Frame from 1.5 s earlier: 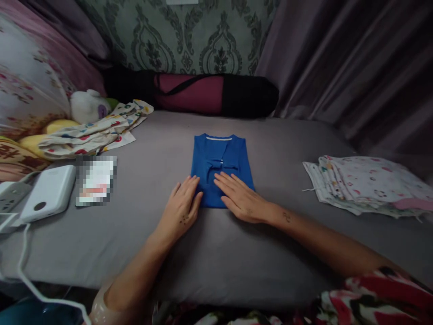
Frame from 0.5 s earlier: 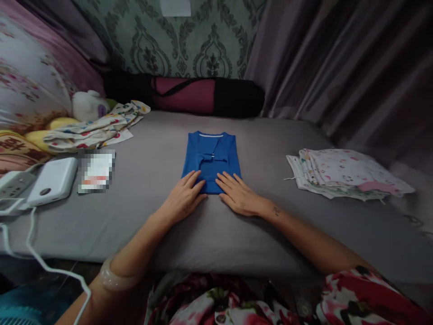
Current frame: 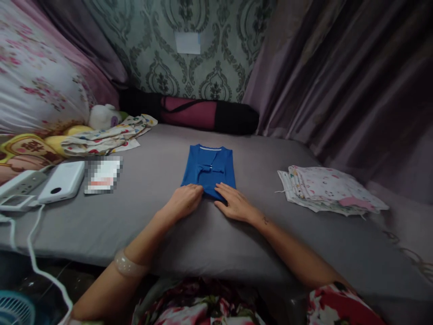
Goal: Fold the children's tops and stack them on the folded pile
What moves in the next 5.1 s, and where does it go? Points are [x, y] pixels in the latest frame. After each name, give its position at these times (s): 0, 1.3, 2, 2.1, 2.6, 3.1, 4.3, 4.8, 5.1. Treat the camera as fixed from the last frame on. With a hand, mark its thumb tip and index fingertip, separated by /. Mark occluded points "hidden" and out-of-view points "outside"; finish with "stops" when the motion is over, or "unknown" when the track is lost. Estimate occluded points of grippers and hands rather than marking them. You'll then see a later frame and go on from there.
blue child's top: [210, 171] [211, 161] stops
left hand: [201, 194]/[201, 196] [195, 150]/[194, 154] [197, 145]/[195, 146] [197, 145]/[195, 146] [197, 143]/[195, 146] [195, 142]/[191, 148] [209, 152]/[208, 147] [207, 152]/[201, 146] [206, 149]/[200, 144]
right hand: [216, 202]/[213, 189] [232, 155]/[230, 160] [230, 147]/[231, 150] [230, 148]/[231, 151] [232, 148]/[233, 152] [233, 147]/[233, 154] [210, 153]/[209, 147] [218, 151]/[222, 147] [221, 150]/[225, 145]

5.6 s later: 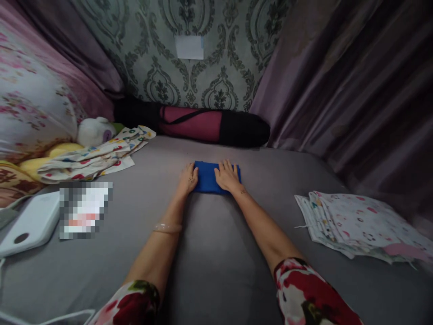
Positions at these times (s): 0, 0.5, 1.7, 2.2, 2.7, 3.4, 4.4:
blue child's top: [214, 178] [214, 178] [214, 178] [214, 178] [215, 179] [220, 166] [217, 191]
left hand: [197, 169]/[195, 164] [187, 168]/[188, 160] [209, 174]/[207, 167] [205, 172]/[200, 165] [198, 165]/[195, 163] [195, 157]/[196, 146] [214, 191]/[213, 181]
right hand: [215, 170]/[219, 163] [201, 172]/[204, 163] [211, 176]/[214, 167] [225, 171]/[233, 165] [233, 168]/[234, 166] [244, 164]/[242, 154] [220, 193]/[218, 182]

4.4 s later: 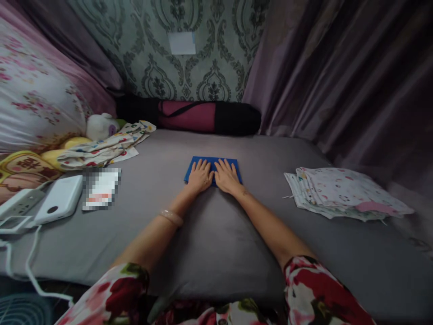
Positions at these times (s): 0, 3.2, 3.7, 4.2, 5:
blue child's top: [214, 172] [318, 169] [354, 179] [352, 187] [340, 187]
left hand: [212, 171]/[210, 164] [301, 153]/[302, 148] [327, 171]/[323, 161] [333, 180]/[318, 170] [336, 203]/[338, 195]
right hand: [217, 172]/[215, 164] [356, 175]/[353, 170] [401, 184]/[392, 176] [396, 193]/[387, 183] [360, 175]/[354, 176]

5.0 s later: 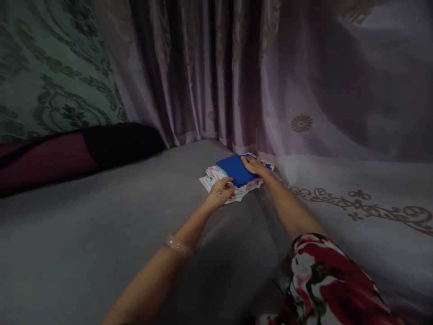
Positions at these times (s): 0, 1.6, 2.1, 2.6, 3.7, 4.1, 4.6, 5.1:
white child's shirt with colorful letters: hidden outside outside outside outside [104, 244] [104, 240] [100, 247]
left hand: [234, 188]/[235, 179] outside unknown

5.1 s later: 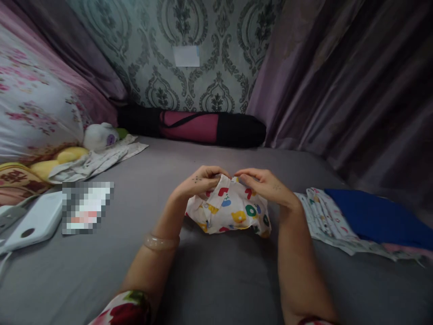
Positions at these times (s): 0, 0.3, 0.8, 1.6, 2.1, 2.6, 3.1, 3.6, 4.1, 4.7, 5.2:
white child's shirt with colorful letters: [229, 207] [224, 207] [226, 197] [231, 189] [226, 155] [191, 159] [219, 146] [194, 139] [189, 157] hidden hidden
left hand: [226, 182]/[229, 180] [224, 179]/[219, 181] [204, 172]/[207, 181] [205, 157]/[204, 162] [165, 83]/[163, 85] [151, 46]/[154, 59] [157, 47]/[161, 52] [121, 15]/[132, 23] [124, 49]/[133, 45] unknown
right hand: [240, 178]/[234, 178] [222, 185]/[219, 183] [248, 174]/[248, 175] [262, 165]/[262, 164] [290, 115]/[284, 115] [289, 90]/[286, 95] [276, 75]/[280, 88] [286, 40]/[278, 59] [277, 44]/[278, 55] unknown

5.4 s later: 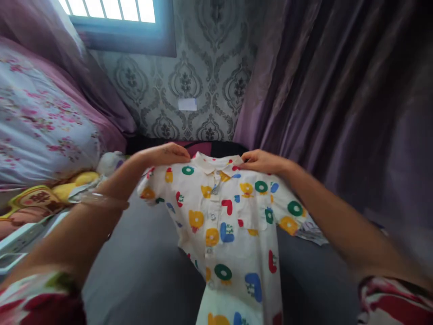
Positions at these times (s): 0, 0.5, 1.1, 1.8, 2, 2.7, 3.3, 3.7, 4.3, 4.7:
white child's shirt with colorful letters: [227, 230] [225, 229] [217, 216] [215, 214] [216, 211] [215, 213] [215, 208] [215, 208] [210, 213] [211, 214]
left hand: [190, 162]/[188, 165] [203, 186]/[202, 188] [201, 176]/[198, 181] [199, 177]/[193, 181] [189, 179]/[183, 185] [181, 181]/[177, 183] [169, 195]/[165, 200] [196, 228]/[181, 241] unknown
right hand: [237, 168]/[237, 169] [232, 188]/[233, 191] [223, 179]/[224, 182] [228, 174]/[229, 181] [242, 181]/[245, 187] [247, 184]/[248, 185] [256, 198]/[257, 200] [256, 227]/[260, 239] [253, 236]/[263, 246] [255, 240]/[266, 250]

